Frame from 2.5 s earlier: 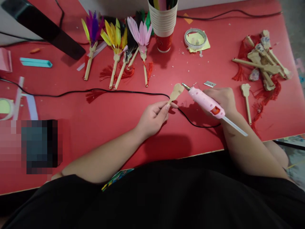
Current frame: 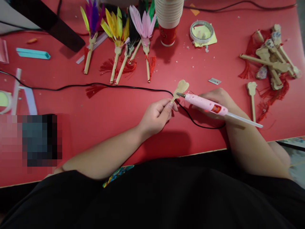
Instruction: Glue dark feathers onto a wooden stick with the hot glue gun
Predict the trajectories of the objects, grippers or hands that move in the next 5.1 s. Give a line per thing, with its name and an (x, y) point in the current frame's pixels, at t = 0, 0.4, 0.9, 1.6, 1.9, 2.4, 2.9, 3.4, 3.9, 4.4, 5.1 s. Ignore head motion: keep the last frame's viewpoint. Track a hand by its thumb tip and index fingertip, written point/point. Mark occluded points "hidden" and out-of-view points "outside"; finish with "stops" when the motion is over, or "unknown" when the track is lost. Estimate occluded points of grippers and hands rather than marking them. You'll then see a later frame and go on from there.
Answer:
pink hot glue gun: (205, 104) (206, 105) (205, 104) (203, 103) (193, 108) (192, 109) (191, 108) (191, 108) (194, 103) (196, 100) (198, 101)
wooden stick with paddle head and red tassel: (176, 95) (177, 95) (177, 95) (158, 85) (161, 91) (167, 93) (162, 91) (164, 92) (161, 95) (154, 85) (147, 76)
left hand: (177, 101)/(174, 113) (177, 103)/(176, 113) (177, 103)/(174, 114) (170, 97)/(166, 104) (177, 104)/(172, 104) (176, 103)/(175, 103) (175, 102)/(171, 103) (174, 103)/(172, 105) (174, 105)/(172, 105) (170, 96)/(166, 98) (166, 90)/(160, 92)

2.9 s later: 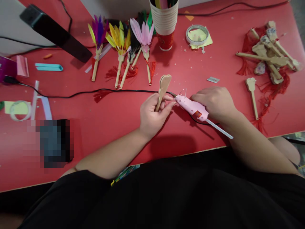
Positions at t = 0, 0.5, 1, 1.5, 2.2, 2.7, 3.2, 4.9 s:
pink hot glue gun: (193, 107) (192, 107) (195, 102) (197, 100) (198, 100) (195, 97) (192, 94) (192, 93)
wooden stick with paddle head and red tassel: (162, 92) (164, 93) (162, 96) (155, 86) (147, 79) (147, 70) outside outside
left hand: (175, 102)/(172, 103) (175, 103)/(173, 105) (174, 104)/(172, 104) (170, 96)/(166, 98) (166, 91)/(160, 93) (164, 84)/(158, 85) outside (189, 20)/outside
right hand: (197, 104)/(194, 106) (197, 104)/(193, 106) (199, 102)/(195, 102) (198, 102)/(197, 102) (199, 105)/(204, 102) unknown

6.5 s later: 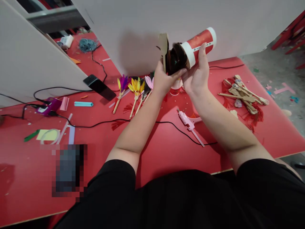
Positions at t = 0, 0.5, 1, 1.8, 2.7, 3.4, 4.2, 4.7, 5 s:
pink hot glue gun: (189, 122) (189, 122) (189, 122) (189, 122) (189, 122) (189, 121) (199, 103) (196, 107) (192, 116)
wooden stick with paddle head and red tassel: (164, 52) (162, 47) (149, 60) (154, 62) (161, 63) (157, 99) (168, 109) (166, 110) (169, 113)
single red paper cup: (199, 46) (185, 47) (186, 43) (184, 45) (180, 55) (178, 65) stops
left hand: (184, 70)/(173, 54) (182, 66)/(174, 58) (169, 65)/(171, 56) (173, 68)/(171, 53) (176, 72)/(169, 53) (160, 97)/(162, 107) (170, 112)/(174, 117) (164, 111)/(174, 120) (169, 113)/(176, 124)
right hand: (198, 51)/(170, 39) (178, 60)/(179, 35) (180, 55)/(177, 32) (178, 56)/(179, 35) (174, 62)/(175, 46) (201, 125)/(192, 114) (188, 109)/(188, 109) (186, 112)/(187, 115) (180, 120)/(187, 122)

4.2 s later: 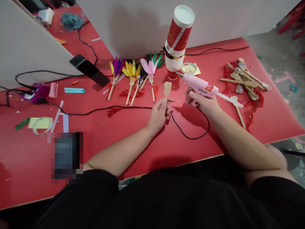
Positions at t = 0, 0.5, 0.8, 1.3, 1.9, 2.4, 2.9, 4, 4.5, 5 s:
pink hot glue gun: (200, 86) (193, 91) (188, 100) (190, 99) (190, 98) (189, 100) (189, 101) (190, 100) stops
left hand: (168, 97)/(173, 103) (162, 96)/(173, 107) (167, 98)/(175, 111) (170, 99)/(171, 104) (170, 98)/(172, 105) (168, 98)/(170, 106) stops
right hand: (188, 93)/(187, 95) (185, 97)/(186, 102) (179, 107)/(186, 109) (177, 104)/(190, 107) (178, 100)/(188, 104) (185, 102)/(189, 104) (186, 103)/(187, 104) (190, 100)/(188, 102) stops

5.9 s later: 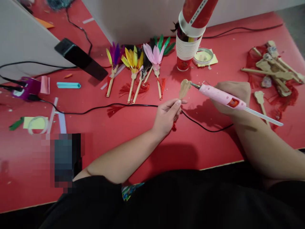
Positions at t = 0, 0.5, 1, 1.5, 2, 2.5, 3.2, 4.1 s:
pink hot glue gun: (222, 97) (216, 95) (215, 94) (215, 93) (215, 93) (229, 75) (228, 96) (221, 96)
wooden stick with paddle head and red tassel: (183, 94) (183, 93) (182, 93) (182, 93) (183, 93) (196, 106) (183, 94) (185, 95)
left hand: (184, 97)/(186, 105) (185, 99)/(187, 103) (183, 99)/(187, 104) (183, 100)/(186, 104) (183, 100)/(186, 104) (191, 109)/(192, 115) (184, 101)/(187, 105) (186, 102)/(188, 106)
right hand: (208, 96)/(212, 99) (207, 95)/(209, 99) (208, 94)/(205, 96) (206, 94)/(205, 95) (205, 93)/(204, 93) (215, 79)/(224, 85) (215, 97)/(217, 100) (209, 96)/(212, 100)

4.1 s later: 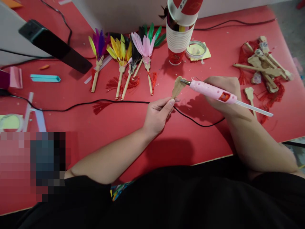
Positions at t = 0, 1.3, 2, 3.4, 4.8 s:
pink hot glue gun: (213, 92) (221, 89) (216, 93) hidden (215, 94)

